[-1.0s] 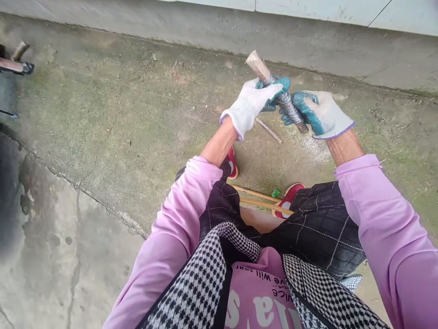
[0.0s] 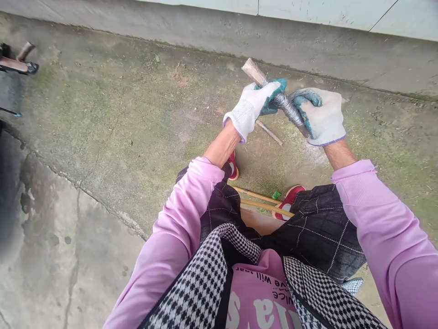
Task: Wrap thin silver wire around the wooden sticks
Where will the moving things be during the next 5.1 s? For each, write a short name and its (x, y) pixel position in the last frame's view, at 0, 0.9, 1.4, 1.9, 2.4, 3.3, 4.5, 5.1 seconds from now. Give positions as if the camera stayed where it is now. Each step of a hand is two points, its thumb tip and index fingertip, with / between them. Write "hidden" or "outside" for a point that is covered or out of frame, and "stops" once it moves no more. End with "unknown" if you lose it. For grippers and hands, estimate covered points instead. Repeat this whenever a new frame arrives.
thick wooden stick wound with silver wire: (278, 97) (267, 109) (274, 103) (274, 102) (264, 97) (250, 95) (223, 85) (264, 107)
thin wooden stick with a little wire: (269, 133) (269, 138) (271, 141) hidden hidden (271, 145) hidden (269, 140)
left hand: (279, 86)/(275, 85) (269, 57)/(264, 93) (278, 49)/(266, 91) (263, 43)/(269, 88) (267, 42)/(262, 86) (222, 46)/(234, 31) (210, 43)/(230, 55) (295, 87)/(289, 93)
right hand: (290, 99)/(288, 105) (282, 124)/(277, 119) (295, 122)/(283, 118) (287, 131)/(277, 128) (315, 95)/(296, 109) (271, 121)/(279, 129) (262, 151)/(260, 156) (279, 133)/(286, 139)

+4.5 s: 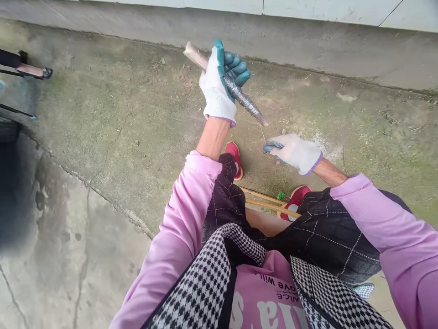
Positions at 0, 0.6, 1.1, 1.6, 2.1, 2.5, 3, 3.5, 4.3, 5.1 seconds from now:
thick wooden stick wound with silver wire: (227, 84) (269, 106) (273, 114) (277, 123) (275, 107) (247, 90) (236, 67) (248, 89) (274, 103) (266, 84)
thin wooden stick with a little wire: hidden (274, 139) (291, 146) (290, 147) (277, 161) (277, 156) (266, 159) (277, 160) (275, 160) (268, 164)
left hand: (215, 43)/(235, 54) (300, 84)/(294, 91) unknown
right hand: (267, 150)/(264, 155) (284, 132)/(291, 137) (304, 129)/(312, 132) (300, 125)/(299, 131) (302, 121)/(302, 125) (282, 137)/(280, 141) (291, 143)/(283, 146) (293, 132)/(286, 137) (303, 110)/(296, 114) (282, 116)/(280, 122)

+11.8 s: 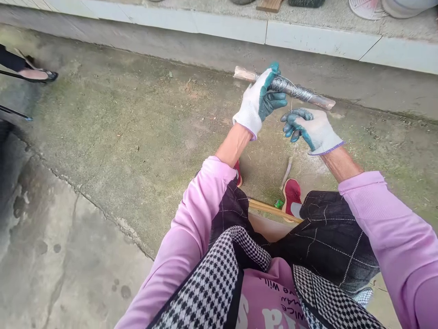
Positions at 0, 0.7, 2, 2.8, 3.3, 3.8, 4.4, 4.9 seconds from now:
thick wooden stick wound with silver wire: (285, 88) (287, 107) (280, 83) (289, 96) (287, 101) (285, 100) (284, 99) (285, 107)
thin wooden stick with a little wire: (287, 173) (282, 171) (284, 172) (283, 172) (274, 171) (279, 169) stops
left hand: (280, 64)/(283, 67) (295, 78)/(288, 95) (274, 63)/(281, 71) (280, 69)/(289, 65) (288, 114)/(289, 103) (285, 74)/(288, 78) (288, 102)/(291, 95) (298, 81)/(290, 95)
right hand: (282, 117)/(283, 119) (300, 115)/(300, 115) (279, 126)/(281, 126) (287, 123)/(289, 123) (296, 126)/(286, 125) (285, 122)/(283, 124) (286, 128)/(282, 129) (289, 114)/(296, 114)

